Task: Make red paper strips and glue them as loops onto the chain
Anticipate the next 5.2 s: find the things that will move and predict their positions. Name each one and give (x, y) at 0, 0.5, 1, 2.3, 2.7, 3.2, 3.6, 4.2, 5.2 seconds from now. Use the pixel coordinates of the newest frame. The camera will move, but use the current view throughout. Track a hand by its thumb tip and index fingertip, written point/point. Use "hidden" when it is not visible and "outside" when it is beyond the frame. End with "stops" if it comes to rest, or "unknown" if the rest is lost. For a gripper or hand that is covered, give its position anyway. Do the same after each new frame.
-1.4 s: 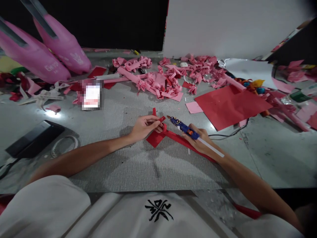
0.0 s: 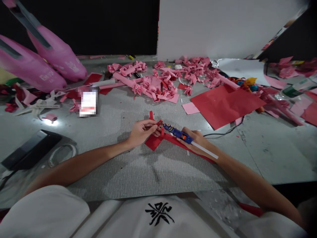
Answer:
blue hot glue gun: (177, 134) (178, 134) (188, 118) (198, 121) stops
left hand: (159, 126)/(159, 125) (159, 126)/(158, 125) (158, 125)/(158, 125) (161, 131)/(160, 132) (160, 128)/(161, 128) (158, 123)/(158, 123) (157, 122)/(157, 123) (157, 123)/(155, 126) (158, 127)/(156, 131)
right hand: (178, 139)/(180, 138) (180, 138)/(181, 138) (191, 125)/(191, 123) (160, 113)/(162, 116) (161, 113)/(163, 117) (160, 113)/(165, 115) (160, 115)/(163, 114) (162, 119)/(160, 121) (158, 126)/(156, 126)

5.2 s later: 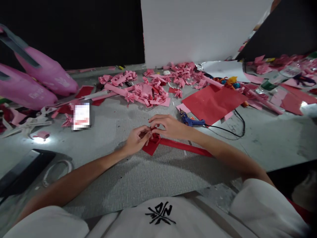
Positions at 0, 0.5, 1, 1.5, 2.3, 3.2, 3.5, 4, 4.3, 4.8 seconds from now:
red paper chain with tube handle: (166, 142) (166, 140) (165, 139) (158, 135) stops
left hand: (153, 131)/(151, 135) (154, 135)/(154, 135) (154, 133)/(156, 130) (158, 136)/(156, 140) (158, 138)/(156, 143) (156, 139)/(158, 135) (157, 139)/(158, 135) (158, 140)/(156, 142) (159, 140)/(156, 144) (158, 139)/(156, 138)
right hand: (153, 130)/(151, 130) (156, 133)/(156, 135) (160, 125)/(161, 127) (159, 136)/(157, 136) (159, 136)/(157, 135) (157, 136)/(158, 141) stops

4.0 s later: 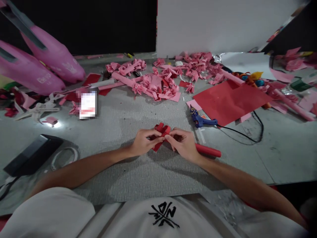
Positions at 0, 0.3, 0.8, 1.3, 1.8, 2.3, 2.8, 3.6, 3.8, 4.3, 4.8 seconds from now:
red paper chain with tube handle: (165, 131) (166, 131) (166, 131) (165, 131) (166, 130) (165, 130) (166, 129) (179, 109) (184, 105) (193, 108) (150, 110)
left hand: (165, 138)/(163, 140) (166, 138)/(162, 142) (165, 137)/(163, 136) (163, 136)/(161, 137) (163, 136)/(161, 137) (164, 135)/(162, 135) (165, 136)/(163, 131) (141, 110)/(139, 116) (140, 110)/(138, 116) (142, 115)/(141, 120) (164, 155)/(162, 155)
right hand: (166, 135)/(167, 140) (166, 135)/(165, 139) (166, 136)/(167, 140) (165, 136)/(166, 139) (166, 136)/(167, 139) (165, 137)/(166, 139) (167, 135)/(166, 137) (191, 120)/(190, 115) (198, 114)/(197, 109) (204, 112)/(202, 107) (164, 99)/(146, 95)

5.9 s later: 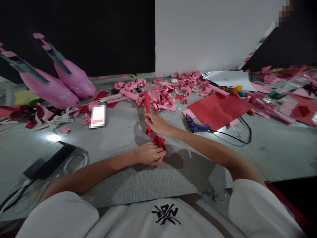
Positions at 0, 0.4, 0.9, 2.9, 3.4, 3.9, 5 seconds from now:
red paper chain with tube handle: (148, 118) (143, 116) (150, 116) (142, 111) stops
large red paper sheet: (218, 110) (218, 110) (218, 110) hidden hidden (200, 136) (170, 135)
left hand: (162, 156)/(161, 155) (162, 148)/(161, 148) (161, 141)/(162, 140) (144, 130)/(149, 124) (165, 138)/(164, 124) (174, 133)/(176, 128) (157, 132)/(155, 133)
right hand: (146, 119)/(143, 115) (142, 119)/(139, 114) (167, 143)/(163, 132) unknown

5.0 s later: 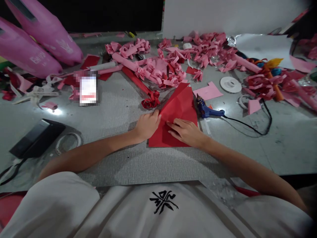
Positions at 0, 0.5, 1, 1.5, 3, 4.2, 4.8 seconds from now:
left hand: (160, 116)/(158, 116) (159, 117)/(164, 104) (170, 136)/(169, 119) (169, 137)/(169, 119) (162, 131)/(166, 120) (161, 127)/(160, 131) (157, 127)/(160, 130)
right hand: (170, 132)/(166, 124) (171, 132)/(168, 130) (173, 129)/(170, 130) (170, 129)/(170, 130) (173, 125)/(171, 126) (173, 125)/(172, 126) (171, 128)/(170, 129)

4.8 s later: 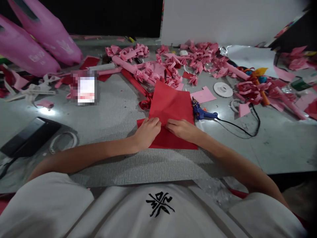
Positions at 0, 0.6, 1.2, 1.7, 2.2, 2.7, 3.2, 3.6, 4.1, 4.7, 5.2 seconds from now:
left hand: (154, 128)/(157, 131) (156, 121)/(162, 119) (165, 136)/(162, 118) (165, 136)/(162, 118) (165, 137)/(163, 117) stops
right hand: (168, 128)/(166, 130) (166, 126)/(166, 129) (166, 128)/(164, 130) (166, 128)/(166, 130) (169, 126)/(167, 126) (167, 128)/(161, 120) (168, 129)/(160, 120) (168, 127)/(162, 117) (169, 129)/(158, 120) stops

